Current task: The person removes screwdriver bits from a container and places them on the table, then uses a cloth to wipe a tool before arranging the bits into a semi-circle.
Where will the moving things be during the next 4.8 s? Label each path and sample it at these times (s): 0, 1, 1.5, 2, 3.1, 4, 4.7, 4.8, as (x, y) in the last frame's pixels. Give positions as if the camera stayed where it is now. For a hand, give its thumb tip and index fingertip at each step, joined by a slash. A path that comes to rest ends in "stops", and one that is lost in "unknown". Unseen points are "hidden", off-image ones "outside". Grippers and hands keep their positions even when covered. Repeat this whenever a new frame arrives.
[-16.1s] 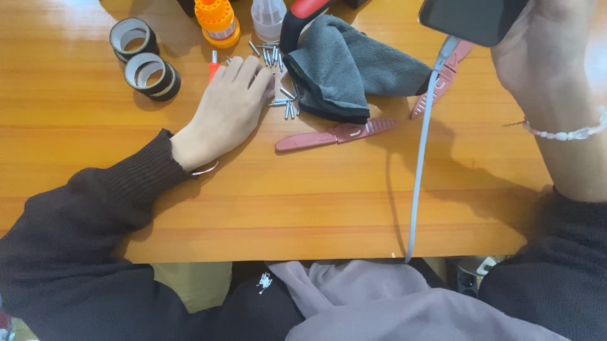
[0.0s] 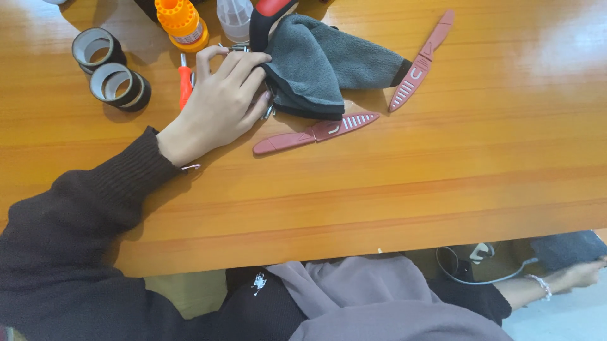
grey and green microfiber cloth: (321, 64) (321, 64) (321, 64) (321, 64) (359, 31) (307, 55) (307, 60) (307, 61)
left hand: (267, 94)/(260, 79) (267, 93)/(256, 79) (267, 94)/(256, 76) (252, 89)/(247, 73) (251, 73)/(246, 67) (284, 64)/(277, 52) (292, 71)/(282, 50) (293, 72)/(281, 49)

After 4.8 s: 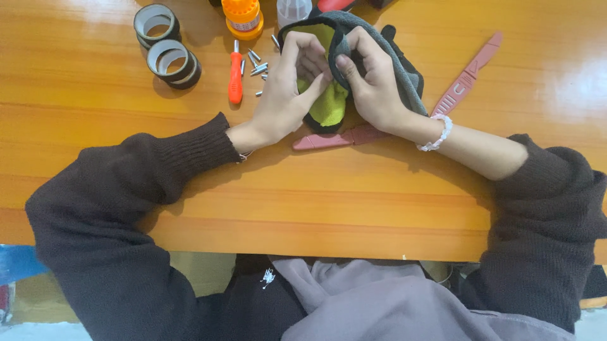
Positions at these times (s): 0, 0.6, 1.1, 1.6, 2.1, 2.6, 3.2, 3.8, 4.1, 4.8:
grey and green microfiber cloth: (345, 64) (344, 64) (397, 39) (526, 58) (494, 78) stops
silver screwdriver bit: hidden hidden (310, 50) (322, 53) (332, 56) (330, 58) (327, 61) hidden hidden (330, 59)
silver screwdriver bit: hidden hidden (318, 83) (318, 83) (318, 83) (318, 83) (318, 83) (318, 83) (317, 79) (344, 57)
left hand: (329, 74)/(321, 51) (329, 76)/(323, 53) (316, 57)/(314, 46) (320, 61)/(320, 49) (335, 60)/(327, 18) (317, 31)/(305, 10) (308, 24)/(307, 20) (305, 22)/(305, 20) (299, 17)/(306, 22) (290, 13)/(306, 25)
right hand: (337, 56)/(342, 59) (335, 58)/(342, 60) outside (495, 10)/(504, 9) (330, 56)/(336, 42) (333, 54)/(338, 47) (331, 60)/(337, 51) (325, 86)/(316, 69) (326, 91)/(317, 72) (347, 45)/(353, 40)

